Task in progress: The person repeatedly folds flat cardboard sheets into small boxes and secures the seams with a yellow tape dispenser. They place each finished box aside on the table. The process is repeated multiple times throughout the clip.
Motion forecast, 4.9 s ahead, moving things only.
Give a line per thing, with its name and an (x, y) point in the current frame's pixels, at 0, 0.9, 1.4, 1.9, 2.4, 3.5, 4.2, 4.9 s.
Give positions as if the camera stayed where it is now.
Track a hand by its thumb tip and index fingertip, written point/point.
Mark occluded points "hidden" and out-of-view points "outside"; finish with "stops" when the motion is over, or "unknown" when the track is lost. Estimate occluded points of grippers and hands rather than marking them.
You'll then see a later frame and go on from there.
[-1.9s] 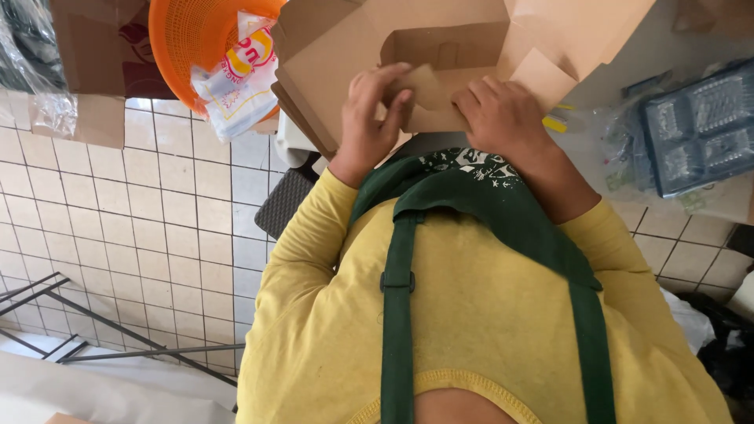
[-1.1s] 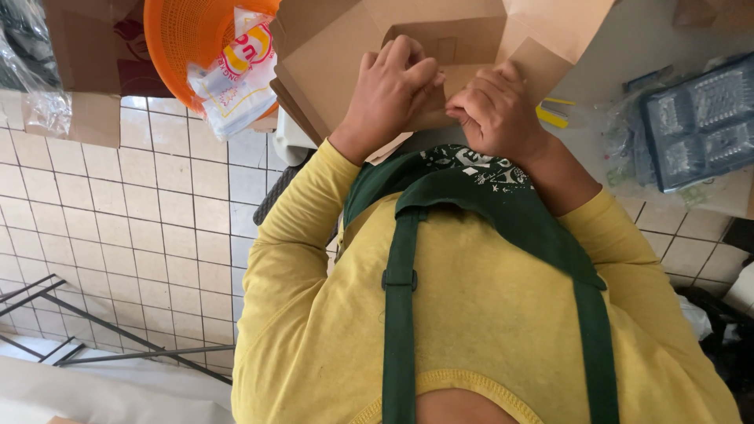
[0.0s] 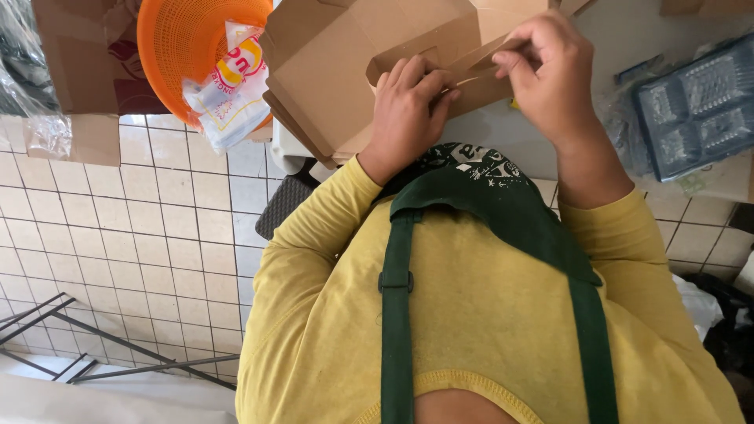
brown cardboard box: (454, 65) (469, 57) (466, 65) (469, 72) (468, 70) (379, 54) (370, 40) (391, 34)
yellow stapler: (515, 104) (525, 110) (583, 52) (579, 31) (528, 60) (560, 89) (563, 102) (563, 102)
clear plastic compartment tray: (697, 111) (697, 111) (697, 111) (697, 111) (697, 111) (697, 111) (692, 109) outside
left hand: (453, 95)/(448, 85) (455, 92)/(463, 51) (484, 111)/(498, 81) (470, 111)/(467, 104) (484, 126)/(475, 129) (358, 109)/(355, 36) (342, 105)/(330, 41) (366, 96)/(333, 34)
right hand: (500, 54)/(511, 48) (523, 140)/(530, 97) (565, 43)/(548, 45) (543, 19)/(538, 44) (502, 56)/(499, 81) (519, 100)/(546, 91) (635, 161)/(633, 154) outside

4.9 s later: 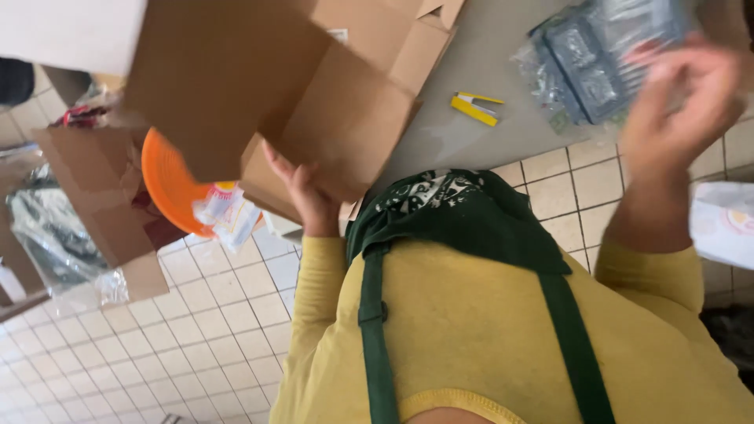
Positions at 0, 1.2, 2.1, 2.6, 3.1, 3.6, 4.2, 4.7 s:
brown cardboard box: (312, 112) (469, 78) hidden hidden hidden hidden hidden hidden
brown cardboard box: (377, 33) (377, 33) (377, 33) (345, 77) (351, 77) (377, 77) (370, 86) (378, 78)
left hand: (311, 167)/(269, 131) (442, 99)/(419, 37) (387, 147)/(363, 124) (340, 134)/(336, 122) (313, 114)/(290, 101) (349, 102)/(333, 95) (366, 103)/(361, 111) (384, 126)/(385, 98)
right hand: (656, 64)/(658, 60) (537, 114)/(561, 73) (744, 35)/(734, 30) (421, 46)/(414, 47) (397, 51)/(396, 45) (416, 121)/(417, 95) (398, 122)/(403, 122) (462, 37)/outside

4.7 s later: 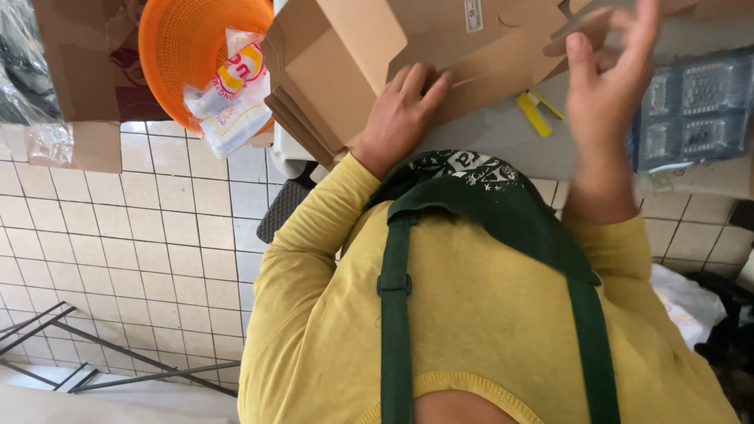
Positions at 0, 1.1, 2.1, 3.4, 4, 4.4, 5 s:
brown cardboard box: (465, 47) (499, 43) (472, 54) (508, 65) (443, 96) (436, 100) (435, 100)
yellow stapler: (537, 112) (567, 92) (544, 45) hidden (547, 119) stops
left hand: (428, 100)/(445, 71) (464, 99)/(490, 64) (462, 118)/(480, 96) (410, 157)/(358, 84) (394, 88)/(380, 70) (410, 89)/(393, 98) (427, 95)/(416, 92)
right hand: (564, 44)/(603, 6) (550, 109)/(566, 88) (531, 28)/(524, 32) (520, 117)/(540, 29) (460, 124)/(445, 91) (428, 144)/(444, 114) (437, 118)/(445, 123)

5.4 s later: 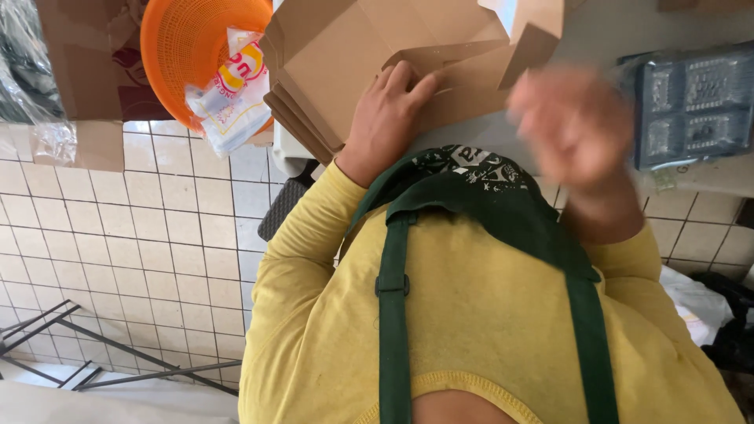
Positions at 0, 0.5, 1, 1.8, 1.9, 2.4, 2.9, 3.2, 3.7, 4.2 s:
brown cardboard box: (465, 73) (468, 75) (477, 77) (478, 85) (477, 88) (476, 92) (493, 124) (459, 96) (401, 56) (409, 61)
yellow stapler: (548, 107) (541, 105) (536, 104) (566, 52) (575, 47) (519, 70) (605, 142) (557, 124) (512, 88) (529, 102)
clear plastic compartment tray: (697, 108) (697, 108) (697, 108) (697, 108) (697, 108) (697, 108) (697, 108) (697, 108) (697, 108) (694, 89)
left hand: (420, 101)/(435, 77) (463, 110)/(461, 101) (461, 103)/(469, 65) (491, 126)/(491, 112) (477, 123)/(472, 116) (481, 131)/(474, 131) (388, 51)/(383, 30) (394, 67)/(407, 21) (354, 62)/(356, 17) (362, 68)/(357, 17)
right hand: (513, 120)/(516, 102) (500, 82)/(500, 72) (537, 129)/(548, 89) (547, 33)/(541, 61) (553, 33)/(546, 58) (508, 63)/(503, 76) (563, 139)/(587, 125) (531, 125)/(552, 113) (529, 95)/(557, 78) (646, 141)/(644, 140)

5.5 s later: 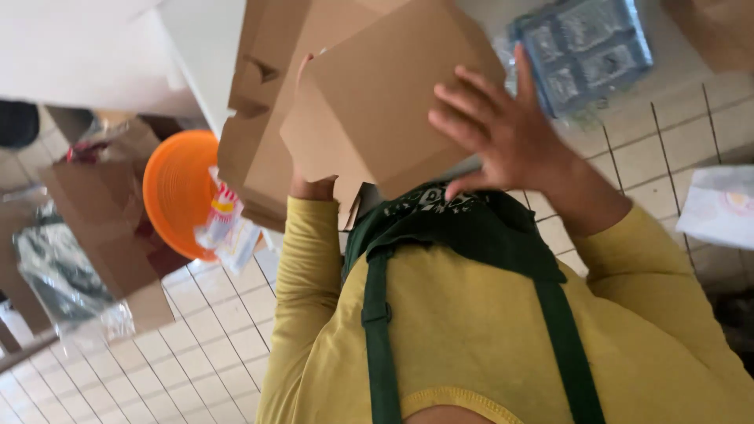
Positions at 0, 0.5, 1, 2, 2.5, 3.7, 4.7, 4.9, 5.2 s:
brown cardboard box: (395, 94) outside hidden hidden hidden hidden hidden hidden hidden
brown cardboard box: (277, 82) (277, 82) (277, 82) (406, 29) (409, 60) (434, 60) (442, 62) (447, 61) (445, 55)
left hand: (374, 93)/(347, 37) (515, 50)/(514, 8) (407, 144)/(383, 128) (394, 145)/(366, 146) (364, 97)/(325, 86) (421, 90)/(408, 81) (463, 108)/(466, 96) (470, 107)/(476, 96) (468, 101)/(472, 90)
right hand: (453, 181)/(443, 112) outside outside outside (439, 67)/(436, 50) (438, 87)/(433, 86) (500, 64)/(502, 60) (501, 67)/(497, 65) (503, 60)/(483, 48)

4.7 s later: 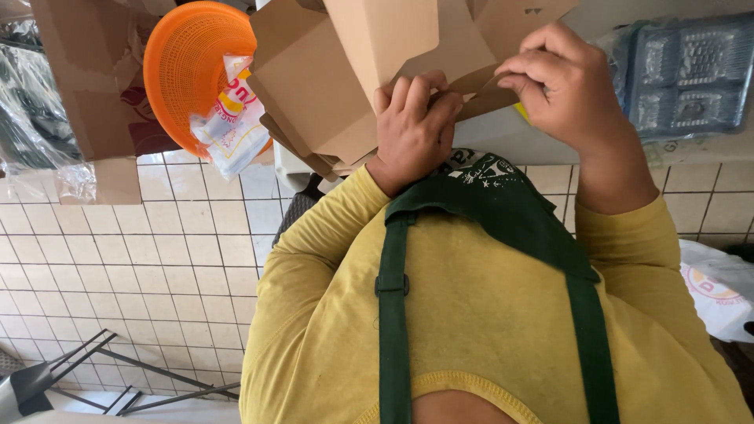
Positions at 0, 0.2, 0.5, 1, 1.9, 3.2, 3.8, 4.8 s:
yellow stapler: (521, 111) (521, 111) (521, 111) (521, 111) (536, 43) (422, 97) (434, 105) (470, 109)
left hand: (452, 110)/(460, 99) (459, 112)/(469, 103) (460, 105)/(468, 95) (458, 97)/(470, 59) (471, 112)/(486, 85) (403, 109)/(391, 97) (414, 113)/(407, 98) (465, 117)/(461, 98)
right hand: (505, 78)/(508, 74) (505, 81)/(502, 77) (510, 74)/(494, 54) (543, 62)/(556, 46) (513, 32)/(518, 49) (497, 150)/(489, 153) (563, 87)/(562, 68) (564, 88)/(564, 74)

